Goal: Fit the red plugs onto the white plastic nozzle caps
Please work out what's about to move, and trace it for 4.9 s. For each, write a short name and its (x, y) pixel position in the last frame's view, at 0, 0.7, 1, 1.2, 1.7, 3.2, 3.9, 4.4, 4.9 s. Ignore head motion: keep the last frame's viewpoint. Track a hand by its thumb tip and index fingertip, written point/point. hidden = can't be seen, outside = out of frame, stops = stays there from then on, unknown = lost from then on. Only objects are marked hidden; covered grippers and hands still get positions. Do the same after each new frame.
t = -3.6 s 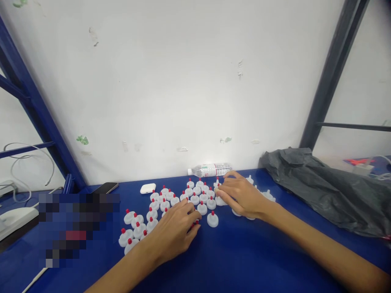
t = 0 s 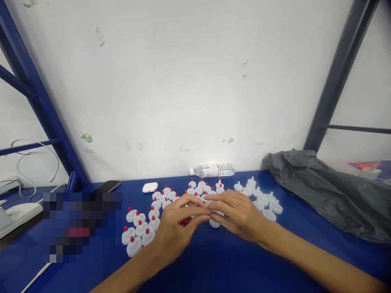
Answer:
white plastic nozzle cap: (211, 204) (206, 221) (188, 190) (170, 185) (172, 192) (176, 199) hidden hidden hidden
left hand: (207, 216)/(212, 215) (217, 239)/(217, 231) (195, 197)/(192, 184) (178, 184)/(176, 178) (173, 182)/(174, 187) (173, 189)/(172, 196) (171, 194)/(170, 201) (182, 201)/(186, 204) (183, 210)/(186, 214)
right hand: (211, 212)/(209, 210) (209, 227)/(206, 230) (215, 208)/(206, 202) (216, 204)/(207, 202) (215, 209)/(205, 208) (213, 214)/(204, 216) (215, 199)/(207, 197) (238, 180)/(243, 184) (233, 184)/(236, 184)

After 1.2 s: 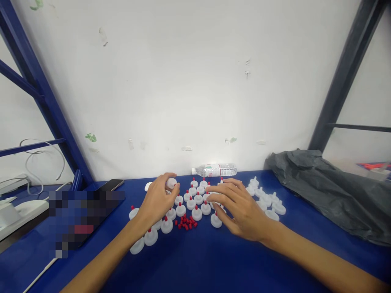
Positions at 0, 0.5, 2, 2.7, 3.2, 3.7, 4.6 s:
white plastic nozzle cap: (171, 184) (173, 192) (177, 198) hidden hidden hidden hidden
white plastic nozzle cap: (240, 187) (240, 187) (240, 187) (240, 187) (240, 187) (234, 190) (233, 192)
left hand: (180, 183)/(178, 178) (174, 181)/(176, 186) (174, 188)/(174, 195) (172, 193)/(171, 201) (183, 200)/(188, 203) (184, 209)/(187, 213) (181, 210)/(185, 215)
right hand: (217, 204)/(208, 202) (216, 209)/(206, 208) (214, 214)/(205, 216) (216, 199)/(208, 196) (239, 180)/(245, 184) (235, 184)/(238, 184) (234, 192)/(230, 190)

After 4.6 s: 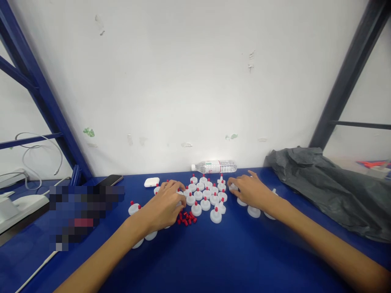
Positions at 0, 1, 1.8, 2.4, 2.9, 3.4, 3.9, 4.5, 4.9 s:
white plastic nozzle cap: (233, 188) (220, 187) (218, 199) (212, 198) (211, 197) (210, 200) (204, 210) (197, 193) (180, 192)
left hand: (180, 205)/(184, 211) (189, 192)/(195, 191) (191, 194)/(193, 194) (197, 198)/(201, 198) (198, 201)/(202, 199) (202, 207)/(205, 201) (212, 230)/(212, 190) (204, 202)/(201, 187) (187, 185)/(188, 189)
right hand: (233, 189)/(230, 186) (219, 185)/(216, 185) (219, 211)/(217, 206) (212, 204)/(210, 195) (214, 203)/(207, 197) (216, 204)/(204, 197) (216, 209)/(205, 210) (216, 207)/(204, 202) (216, 208)/(203, 204)

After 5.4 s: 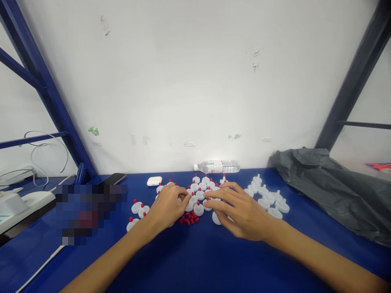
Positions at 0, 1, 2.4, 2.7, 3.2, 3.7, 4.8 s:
white plastic nozzle cap: hidden hidden (235, 196) (226, 183) (213, 201) (211, 203) (237, 175)
small red plug: hidden hidden hidden hidden (206, 196) hidden (231, 173)
left hand: (190, 194)/(189, 202) (179, 211)/(180, 216) (187, 194)/(190, 195) (190, 195)/(193, 195) (195, 204)/(208, 200) (199, 202)/(199, 208) (192, 203)/(190, 210)
right hand: (219, 210)/(204, 206) (224, 182)/(225, 187) (234, 196)/(235, 194) (228, 186)/(224, 179) (212, 208)/(206, 195) (212, 212)/(204, 195) (231, 175)/(230, 175)

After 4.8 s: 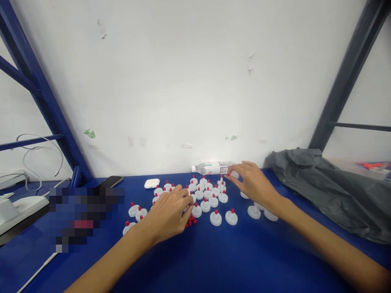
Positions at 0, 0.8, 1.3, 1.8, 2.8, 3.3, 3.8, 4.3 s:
white plastic nozzle cap: (234, 176) (230, 188) stops
white plastic nozzle cap: hidden (245, 194) (235, 182) (217, 186) (209, 205) (209, 207) (206, 206) (220, 190)
small red plug: (229, 174) (231, 182) stops
left hand: (190, 205)/(188, 212) (182, 212)/(183, 217) (185, 205)/(186, 209) (194, 202)/(196, 201) (198, 206)/(203, 202) (198, 205)/(201, 207) (194, 209)/(199, 222) (192, 206)/(195, 211)
right hand: (229, 177)/(228, 176) (241, 193)/(243, 188) (233, 183)/(233, 180) (218, 192)/(212, 181) (210, 210)/(204, 196) (210, 214)/(203, 197) (209, 214)/(200, 201) (218, 195)/(208, 190)

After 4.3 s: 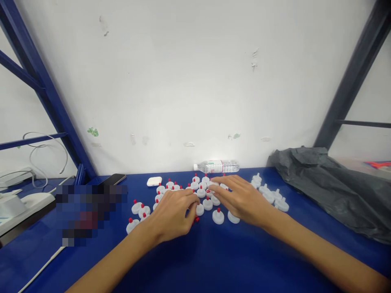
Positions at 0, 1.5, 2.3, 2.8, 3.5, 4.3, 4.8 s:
white plastic nozzle cap: (222, 188) (230, 194) stops
white plastic nozzle cap: hidden (248, 188) (243, 191) (226, 179) (216, 193) (213, 200) (209, 214)
small red plug: hidden hidden hidden hidden (203, 192) (208, 204) hidden
left hand: (195, 204)/(198, 209) (190, 209)/(189, 214) (189, 209)/(188, 212) (194, 202)/(196, 206) (198, 197)/(206, 193) (206, 202)/(212, 205) (217, 235)/(221, 209)
right hand: (220, 193)/(210, 188) (243, 182)/(251, 181) (241, 189)/(246, 189) (225, 182)/(222, 174) (216, 197)/(209, 186) (212, 204)/(208, 192) (212, 218)/(203, 208)

